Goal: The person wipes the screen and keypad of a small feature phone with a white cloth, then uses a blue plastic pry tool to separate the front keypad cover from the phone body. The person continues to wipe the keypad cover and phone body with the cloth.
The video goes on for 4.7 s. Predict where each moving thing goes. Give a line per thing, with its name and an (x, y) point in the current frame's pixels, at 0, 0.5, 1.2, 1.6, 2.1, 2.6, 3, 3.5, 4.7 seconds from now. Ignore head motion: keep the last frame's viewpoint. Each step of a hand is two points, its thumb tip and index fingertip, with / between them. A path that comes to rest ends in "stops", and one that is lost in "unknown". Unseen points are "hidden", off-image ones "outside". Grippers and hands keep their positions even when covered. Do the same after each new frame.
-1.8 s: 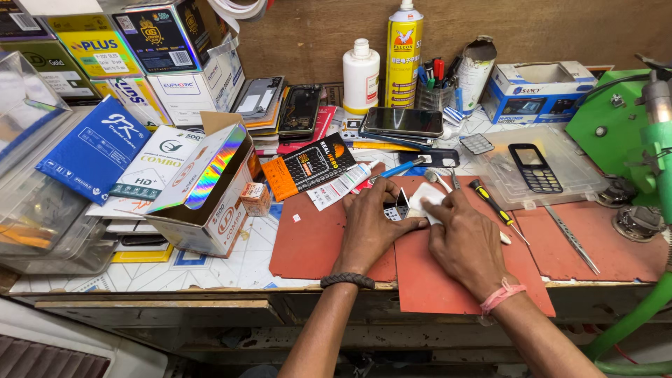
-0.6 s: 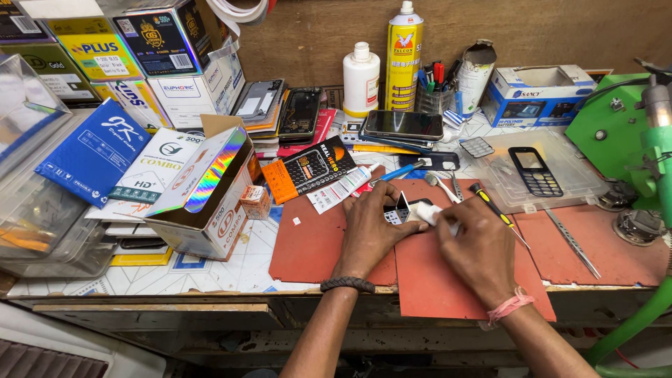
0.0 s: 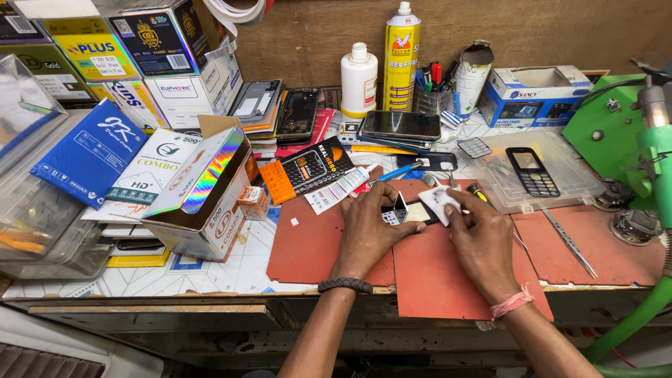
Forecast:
white cleaning cloth: (438, 202) (428, 210) (422, 205) (418, 204) (422, 210) (520, 179) (514, 184) (494, 196) (414, 200)
right hand: (450, 210)/(451, 192) (430, 222)/(436, 215) (433, 221)/(426, 204) (431, 227)/(415, 202) (430, 239)/(418, 213) (478, 211)/(514, 173) (450, 214)/(465, 186) (486, 206)/(508, 181) (425, 232)/(410, 206)

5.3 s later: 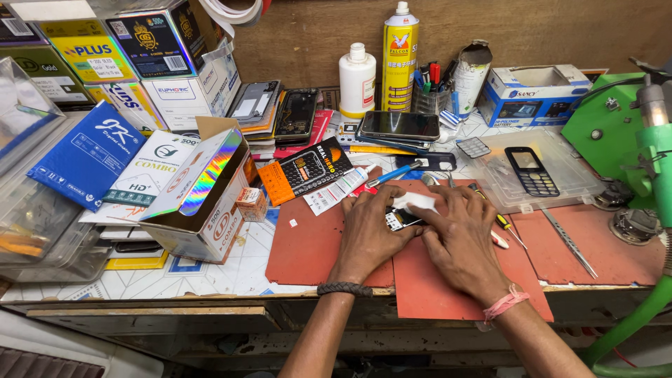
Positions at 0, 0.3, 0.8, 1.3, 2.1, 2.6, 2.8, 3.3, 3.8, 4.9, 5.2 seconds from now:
white cleaning cloth: (416, 203) (424, 200) (416, 206) (413, 209) (447, 202) (575, 175) (567, 182) stops
small feature phone body: (397, 218) (398, 218) (397, 219) (395, 219) (400, 217) (402, 216) (402, 216) (403, 214) (407, 214) (411, 210) (414, 206)
left hand: (425, 233)/(402, 195) (423, 233)/(403, 195) (424, 232)/(401, 193) (417, 230)/(402, 194) (423, 234)/(403, 195) (415, 208)/(401, 197) (418, 228)/(406, 198) (417, 227)/(408, 197) (424, 228)/(412, 187) (397, 202)/(392, 178) (402, 208)/(399, 166)
right hand: (426, 230)/(413, 206) (438, 226)/(422, 204) (426, 233)/(409, 209) (425, 236)/(406, 216) (451, 211)/(450, 198) (485, 214)/(521, 172) (475, 214)/(492, 183) (438, 213)/(443, 195) (425, 218)/(431, 186) (424, 207)/(426, 186) (426, 204)/(427, 181)

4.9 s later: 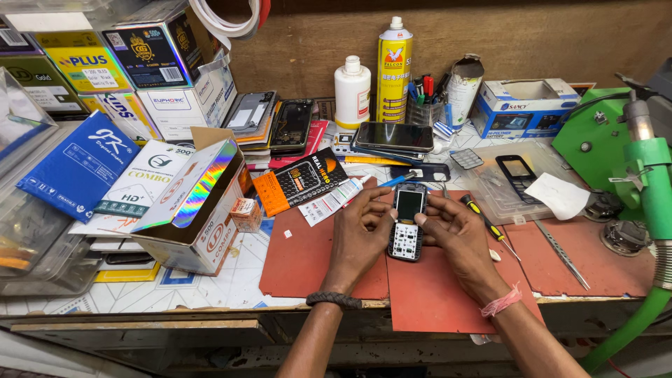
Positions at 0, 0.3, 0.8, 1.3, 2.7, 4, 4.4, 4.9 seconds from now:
left hand: (394, 214)/(389, 191) (399, 221)/(395, 179) (397, 218)/(400, 182) (396, 217)/(399, 184) (359, 210)/(368, 179) (410, 229)/(385, 187) (376, 204)/(378, 192) (375, 220)/(384, 193)
right hand: (420, 219)/(422, 198) (423, 216)/(423, 193) (417, 220)/(418, 192) (417, 223)/(417, 194) (402, 238)/(414, 198) (407, 242)/(409, 210) (403, 248)/(407, 214) (463, 219)/(455, 201)

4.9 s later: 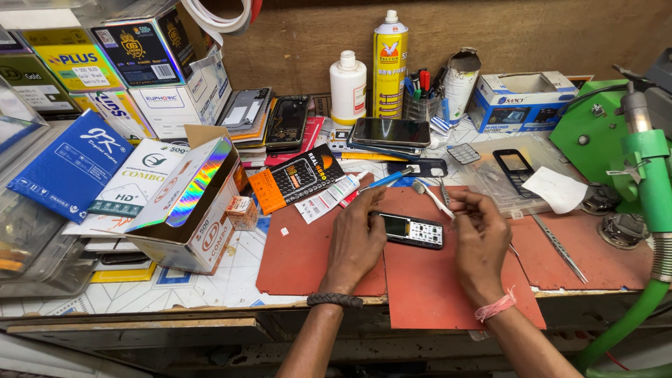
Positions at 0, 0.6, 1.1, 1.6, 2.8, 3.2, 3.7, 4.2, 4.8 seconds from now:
small feature phone body: (407, 230) (409, 229) (407, 228) (404, 229) (431, 209) (397, 222) (407, 227) stops
left hand: (372, 216)/(380, 187) (362, 193)/(363, 172) (358, 216)/(366, 177) (356, 208)/(355, 195) (356, 215)/(351, 195) (356, 212)/(359, 194) (371, 216)/(376, 192) (367, 209)/(372, 195) (368, 209)/(374, 197)
right hand: (460, 213)/(453, 195) (448, 207)/(450, 199) (397, 241)/(407, 208) (398, 246)/(400, 214) (451, 199)/(421, 208) (398, 238)/(392, 209) (424, 216)/(420, 197) (430, 211)/(434, 193) (502, 179)/(531, 170)

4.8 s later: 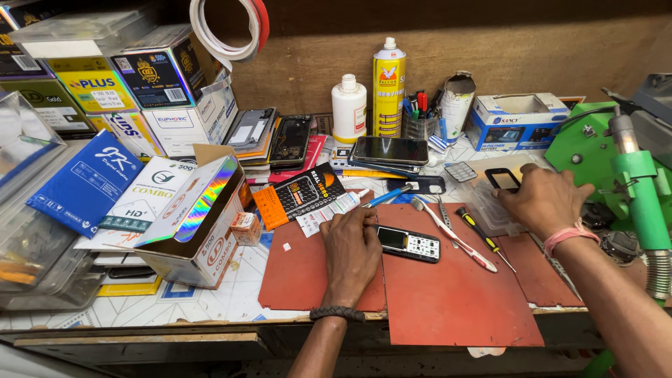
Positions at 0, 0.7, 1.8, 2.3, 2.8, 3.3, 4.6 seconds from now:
white cleaning cloth: (550, 208) (550, 208) (525, 208) (461, 201) (395, 212) (404, 223) (436, 219)
black front keypad cover: (506, 185) (492, 160) (388, 221) (391, 225) (387, 238) (399, 232) (414, 238)
left hand: (367, 227)/(373, 215) (371, 229)/(373, 214) (380, 211)/(384, 222) (382, 215)/(384, 218) (377, 218)/(381, 220) (388, 220)/(392, 231) (398, 232)/(400, 222)
right hand: (497, 198)/(524, 190) (491, 171)/(500, 149) (526, 230)/(533, 198) (461, 204)/(467, 195) (395, 215)/(409, 197) (406, 226)/(411, 212) (442, 213)/(439, 202)

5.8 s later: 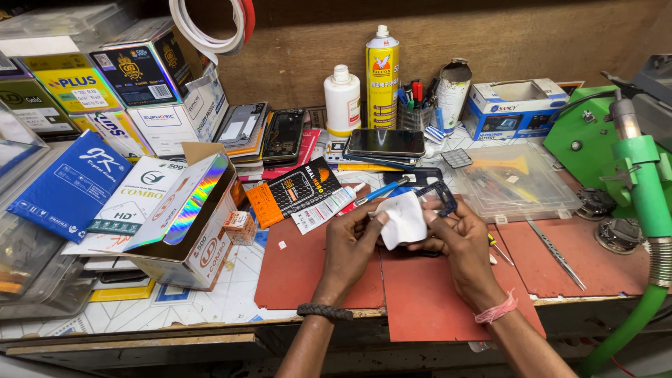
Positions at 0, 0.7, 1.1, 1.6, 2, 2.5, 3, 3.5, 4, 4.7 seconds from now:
white cleaning cloth: (402, 219) (391, 218) (383, 218) (391, 227) (382, 216) (379, 211) (379, 212) (357, 201) (372, 202) (371, 207)
black front keypad cover: (432, 204) (419, 220) (414, 225) (418, 223) (420, 221) (414, 222) (427, 214) (419, 211) (414, 219) (415, 219)
left hand: (385, 215)/(388, 203) (390, 218)/(387, 208) (386, 218)/(384, 210) (390, 227)/(381, 212) (386, 219)/(386, 203) (376, 210)/(386, 208) (378, 214)/(370, 205) (358, 202)/(368, 209) (372, 211)/(370, 201) (372, 211)/(370, 201)
right hand: (428, 214)/(425, 206) (424, 216)/(420, 204) (416, 222)/(411, 209) (418, 220)/(413, 213) (426, 213)/(420, 209) (422, 215)/(416, 211) (435, 209)/(428, 201) (429, 214)/(425, 199) (419, 221)/(415, 201) (419, 219)/(415, 202)

